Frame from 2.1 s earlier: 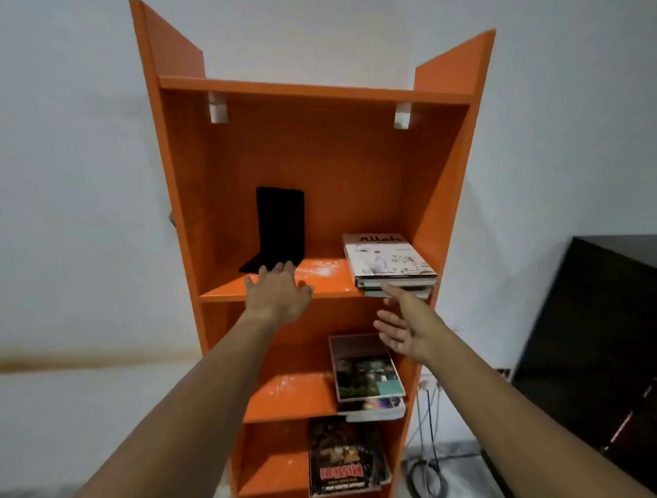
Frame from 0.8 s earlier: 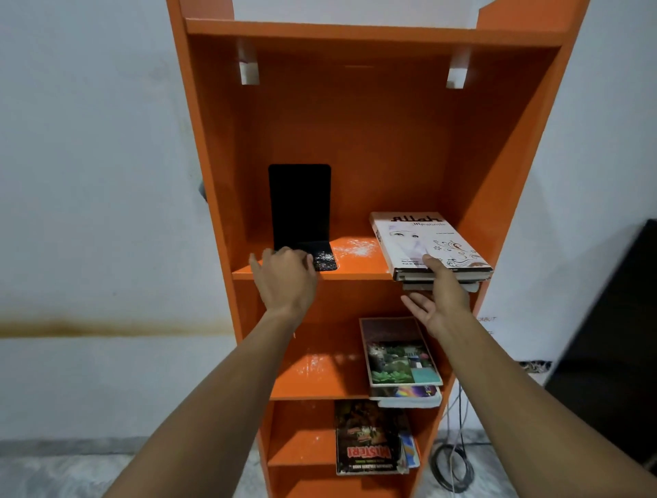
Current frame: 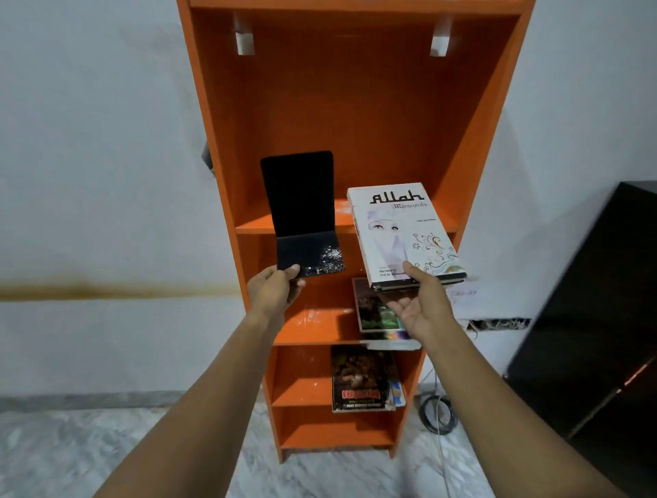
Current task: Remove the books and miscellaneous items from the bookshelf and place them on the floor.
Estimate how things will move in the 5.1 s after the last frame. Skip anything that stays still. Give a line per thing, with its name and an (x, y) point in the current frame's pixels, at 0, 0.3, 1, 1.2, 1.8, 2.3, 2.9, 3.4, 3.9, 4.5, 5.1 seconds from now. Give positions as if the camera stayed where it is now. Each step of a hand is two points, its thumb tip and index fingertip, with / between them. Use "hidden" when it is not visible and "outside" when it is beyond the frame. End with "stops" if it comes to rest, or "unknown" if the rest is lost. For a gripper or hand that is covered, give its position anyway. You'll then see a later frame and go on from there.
black metal bookend: (303, 214) (305, 312) (314, 465) (315, 479) outside outside outside stops
book stack with white 'Allah' cover: (402, 233) (397, 334) (372, 497) (370, 497) outside outside outside stops
worn 'Misteri' magazine stack: (362, 379) (362, 379) (362, 379) (362, 379) (362, 379) (362, 379) (362, 379) (360, 395) (360, 380) (322, 386) (328, 427)
book stack with garden pond cover: (378, 314) (378, 314) (378, 314) (378, 314) (378, 314) (378, 314) (378, 314) (378, 314) (378, 314) (386, 313) (381, 393)
left hand: (297, 269)/(297, 270) (297, 368)/(298, 369) outside outside outside outside (345, 421)/(348, 423) (346, 402)/(350, 406) (354, 391)/(356, 393) (323, 396)/(324, 395) (329, 453)/(322, 434)
right hand: (395, 269)/(402, 265) (396, 369)/(399, 359) outside outside outside outside (370, 411)/(369, 409) (369, 411)/(372, 410) (372, 389)/(381, 395) (377, 324)/(382, 338) (398, 428)/(394, 422)

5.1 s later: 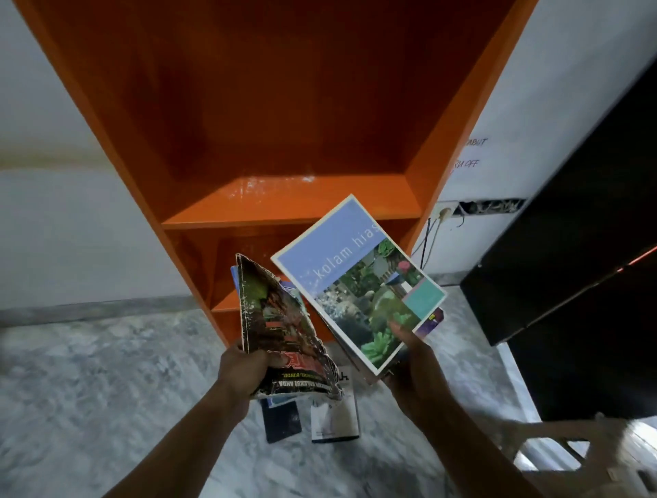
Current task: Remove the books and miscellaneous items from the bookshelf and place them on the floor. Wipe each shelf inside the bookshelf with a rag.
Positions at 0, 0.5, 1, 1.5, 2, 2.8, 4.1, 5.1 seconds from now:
worn 'Misteri' magazine stack: (282, 334) (285, 352) (285, 382) (330, 383) (327, 406) (297, 459) hidden hidden
book stack with garden pond cover: (359, 284) (372, 387) (346, 398) (342, 437) (342, 437) hidden hidden hidden
left hand: (285, 368)/(274, 343) (291, 398)/(285, 379) (291, 422)/(287, 408) (329, 414)/(327, 405) (326, 442)/(316, 433) (201, 350)/(206, 303) outside outside
right hand: (386, 329)/(378, 321) (366, 406)/(374, 406) (336, 415)/(339, 416) (346, 453)/(343, 448) (346, 460)/(346, 455) (248, 327)/(250, 298) outside outside

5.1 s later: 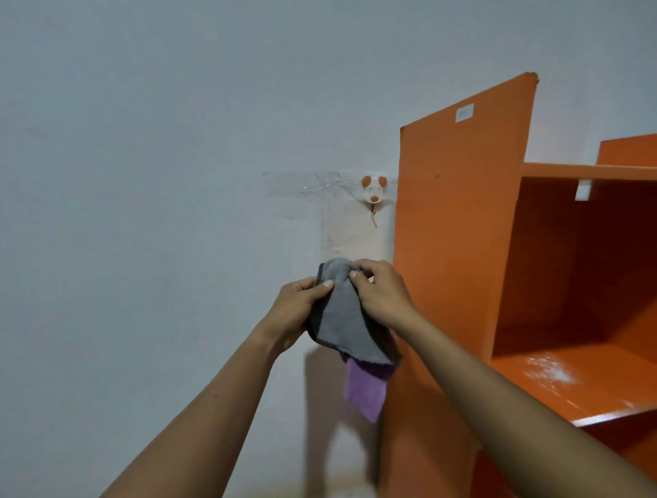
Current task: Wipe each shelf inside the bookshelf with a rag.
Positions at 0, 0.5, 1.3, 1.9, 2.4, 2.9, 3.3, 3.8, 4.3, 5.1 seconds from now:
purple and grey rag: (352, 329) (366, 381) outside outside outside outside (610, 363) (564, 341) (540, 361) (603, 413)
left hand: (333, 285)/(340, 287) (367, 317)/(366, 318) (641, 435)/(613, 459) outside (652, 380)/outside (636, 331)/(640, 322) (575, 357)/(563, 353) (530, 362)/(527, 383) (532, 356)/(527, 379) (556, 358)/(541, 368)
right hand: (353, 270)/(343, 272) (371, 375)/(364, 318) (655, 376)/(635, 361) outside outside outside/(654, 317) (606, 346)/(583, 333) (565, 333)/(553, 337) (544, 352)/(519, 352) (594, 398)/(572, 386)

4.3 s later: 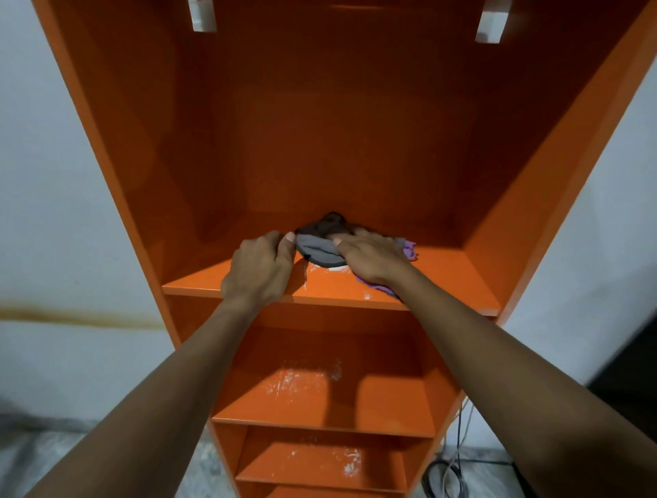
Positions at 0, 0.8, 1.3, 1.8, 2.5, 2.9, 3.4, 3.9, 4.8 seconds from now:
purple and grey rag: (344, 249) (325, 297) (390, 268) (310, 245) (236, 251) (217, 308) (343, 272) (259, 288) (190, 303)
left hand: (288, 231)/(285, 255) (266, 227)/(278, 242) (253, 260)/(259, 241) (229, 258)/(227, 245) (202, 270)/(202, 249) (146, 278)/(144, 272) (230, 289)/(232, 263) (164, 287)/(163, 269) (165, 328)/(154, 285)
right hand: (342, 238)/(332, 239) (317, 280)/(302, 265) (408, 253)/(406, 242) (301, 228)/(307, 231) (217, 246)/(205, 232) (203, 290)/(182, 277) (358, 243)/(350, 224) (259, 269)/(259, 252) (221, 322)/(208, 314)

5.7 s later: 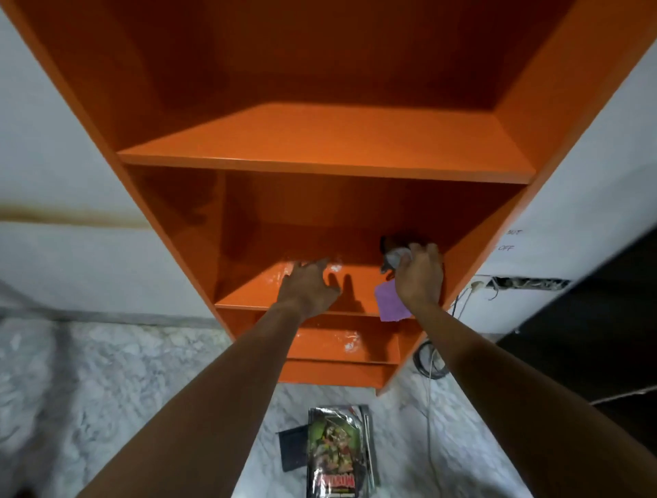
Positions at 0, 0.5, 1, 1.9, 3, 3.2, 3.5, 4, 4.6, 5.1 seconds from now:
purple and grey rag: (394, 279) (395, 278) (367, 264) (293, 316) (264, 270) (261, 286) (247, 320) (324, 307) (238, 299) (250, 332)
left hand: (338, 285)/(327, 257) (316, 303)/(278, 254) (317, 302)/(272, 253) (267, 329)/(246, 276) (239, 318)/(242, 291) (228, 325)/(230, 294) (213, 331)/(218, 301) (242, 336)/(239, 293) (223, 343)/(220, 305) (224, 357)/(211, 310)
right hand: (409, 256)/(410, 249) (382, 268)/(392, 271) (357, 251)/(350, 239) (301, 302)/(283, 301) (244, 251)/(237, 240) (244, 270)/(234, 263) (235, 302)/(224, 297) (336, 289)/(342, 280) (249, 311)/(244, 298) (267, 329)/(250, 328)

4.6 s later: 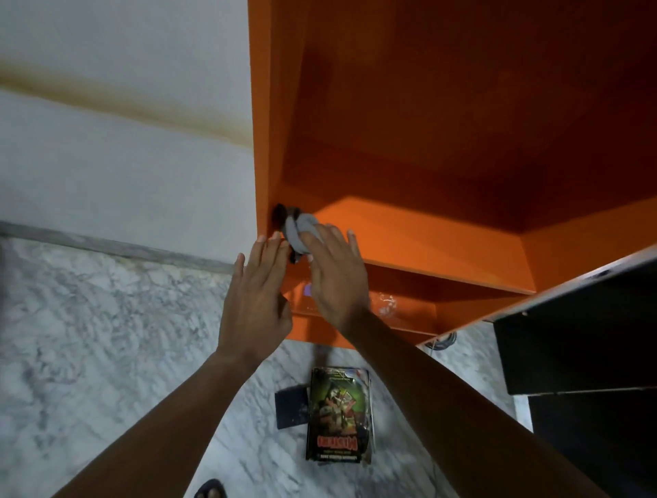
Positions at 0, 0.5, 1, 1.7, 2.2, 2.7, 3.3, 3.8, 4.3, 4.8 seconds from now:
purple and grey rag: (299, 236) (312, 283) (351, 237) (496, 258) (376, 232) (307, 237) (286, 300) (380, 325) (405, 301) (368, 289)
left hand: (282, 293)/(279, 241) (279, 311)/(265, 246) (328, 289)/(313, 238) (444, 290)/(422, 238) (355, 267)/(347, 229) (287, 265)/(271, 241) (272, 323)/(271, 290) (329, 340)/(328, 310) (319, 284)/(308, 270) (318, 283)/(308, 271)
right hand: (315, 254)/(305, 237) (337, 281)/(310, 277) (365, 249)/(355, 233) (499, 270)/(503, 250) (384, 255)/(383, 235) (316, 250)/(312, 232) (294, 300)/(280, 280) (397, 319)/(397, 301) (408, 286)/(406, 299) (360, 275)/(358, 261)

